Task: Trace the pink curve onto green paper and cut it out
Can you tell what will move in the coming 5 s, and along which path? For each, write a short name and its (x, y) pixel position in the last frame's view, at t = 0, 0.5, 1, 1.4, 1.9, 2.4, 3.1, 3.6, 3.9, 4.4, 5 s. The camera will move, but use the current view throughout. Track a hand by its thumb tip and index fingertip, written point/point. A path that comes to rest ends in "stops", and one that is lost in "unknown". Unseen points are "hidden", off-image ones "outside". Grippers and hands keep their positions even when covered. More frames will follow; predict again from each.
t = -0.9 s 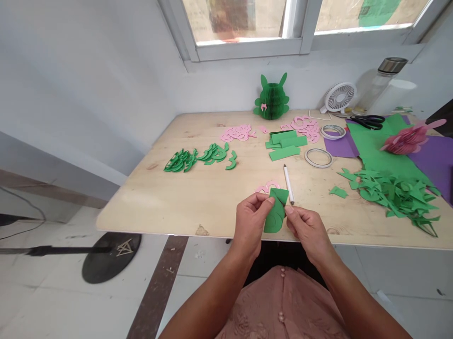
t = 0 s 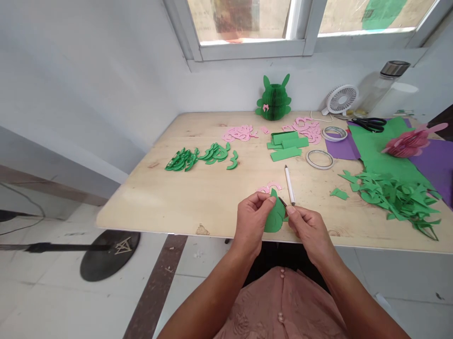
green paper piece with traced curves: (276, 213) (278, 218) (282, 228) (285, 225) (282, 220) (278, 213) (284, 221) (285, 224) (281, 217) (283, 219) (279, 219)
small thread snips: (285, 206) (290, 201) (297, 199) (297, 197) (296, 201) (295, 211) (303, 213) (302, 212) (301, 222) (298, 226) (297, 228)
left hand: (279, 198)/(274, 205) (283, 203)/(277, 210) (290, 212)/(286, 218) (290, 219)/(287, 225) (285, 212)/(282, 219) (277, 206)/(273, 212) (284, 212)/(278, 219) (286, 215)/(282, 223) (280, 209)/(276, 217) (283, 211)/(280, 218) (279, 212)/(275, 218)
right hand: (287, 207)/(286, 226) (293, 204)/(285, 217) (284, 204)/(286, 210) (285, 201)/(287, 209) (282, 205)/(285, 212) (298, 214)/(287, 224) (290, 217)/(289, 222) (290, 217)/(287, 217) (306, 223)/(293, 231) (301, 226)/(309, 249) (301, 228)/(303, 250)

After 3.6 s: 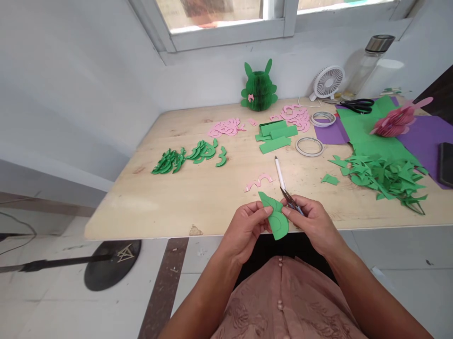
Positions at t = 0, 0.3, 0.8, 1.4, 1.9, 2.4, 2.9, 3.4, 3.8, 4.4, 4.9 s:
green paper piece with traced curves: (275, 217) (271, 210) (272, 211) (269, 212) (263, 226) (272, 207) (264, 197) (256, 192) (260, 188) (263, 187) (265, 187)
small thread snips: (292, 202) (292, 212) (288, 217) (288, 218) (295, 202) (299, 189) (299, 186) (291, 203) (278, 204) stops
left hand: (275, 207)/(272, 216) (269, 202)/(267, 210) (272, 204)/(270, 211) (269, 205)/(266, 211) (269, 223)/(258, 223) (272, 214)/(271, 209) (274, 210)/(271, 205) (262, 196)/(261, 194) (266, 194)/(267, 195) (269, 194)/(270, 194) (270, 195)/(270, 194)
right hand: (280, 208)/(278, 209) (296, 213)/(285, 222) (291, 216)/(301, 238) (292, 218)/(296, 239) (299, 201)/(289, 212) (283, 191)/(288, 198) (283, 186)/(296, 202) (291, 195)/(281, 208) (281, 204)/(277, 220) stops

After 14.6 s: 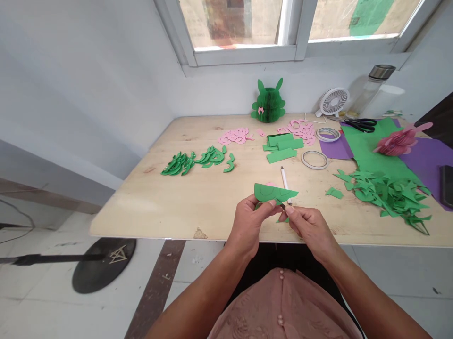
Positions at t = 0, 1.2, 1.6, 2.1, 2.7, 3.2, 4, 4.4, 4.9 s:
green paper piece with traced curves: (273, 195) (274, 196) (273, 195) (273, 194) (273, 193) (273, 193) (278, 201) (283, 196) (282, 194)
small thread snips: (284, 207) (285, 209) (284, 208) (284, 207) (284, 207) (284, 207) (307, 201) (313, 196) (311, 196)
curved green paper offcut: hidden hidden hidden hidden hidden hidden hidden (271, 215) (260, 213)
left hand: (278, 200)/(278, 197) (278, 199)/(278, 197) (278, 198)/(277, 196) (278, 198)/(277, 195) (277, 197)/(277, 194) (276, 197)/(277, 194) (282, 205)/(282, 204) (277, 212)/(275, 214) (268, 205)/(267, 197)
right hand: (286, 206)/(280, 224) (285, 205)/(281, 224) (285, 204)/(279, 223) (285, 203)/(279, 223) (284, 203)/(280, 221) (284, 203)/(279, 222) (295, 202)/(299, 214) (297, 196)/(309, 212) (296, 197)/(304, 212)

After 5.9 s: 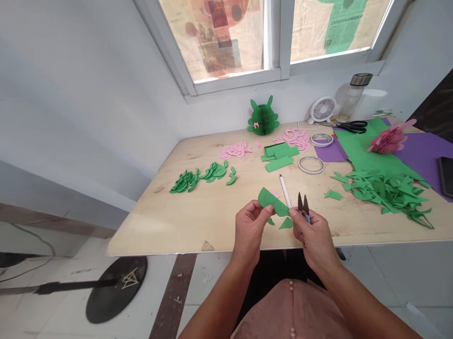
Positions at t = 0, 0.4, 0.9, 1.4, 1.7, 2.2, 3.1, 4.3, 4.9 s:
green paper piece with traced curves: (273, 202) (275, 213) (290, 233) (291, 234) (284, 220) (277, 204) (283, 200) stops
small thread snips: (304, 207) (304, 209) (308, 215) (312, 218) (301, 208) (291, 214) stops
left hand: (275, 206)/(274, 207) (276, 214)/(273, 218) (293, 235)/(288, 237) (298, 239)/(293, 242) (290, 223)/(286, 227) (282, 207)/(277, 211) (288, 205)/(281, 211) stops
right hand: (290, 208)/(291, 214) (293, 211)/(289, 217) (294, 216)/(296, 224) (296, 219)/(295, 225) (298, 210)/(290, 215) (295, 214)/(287, 228) (295, 212)/(290, 228) stops

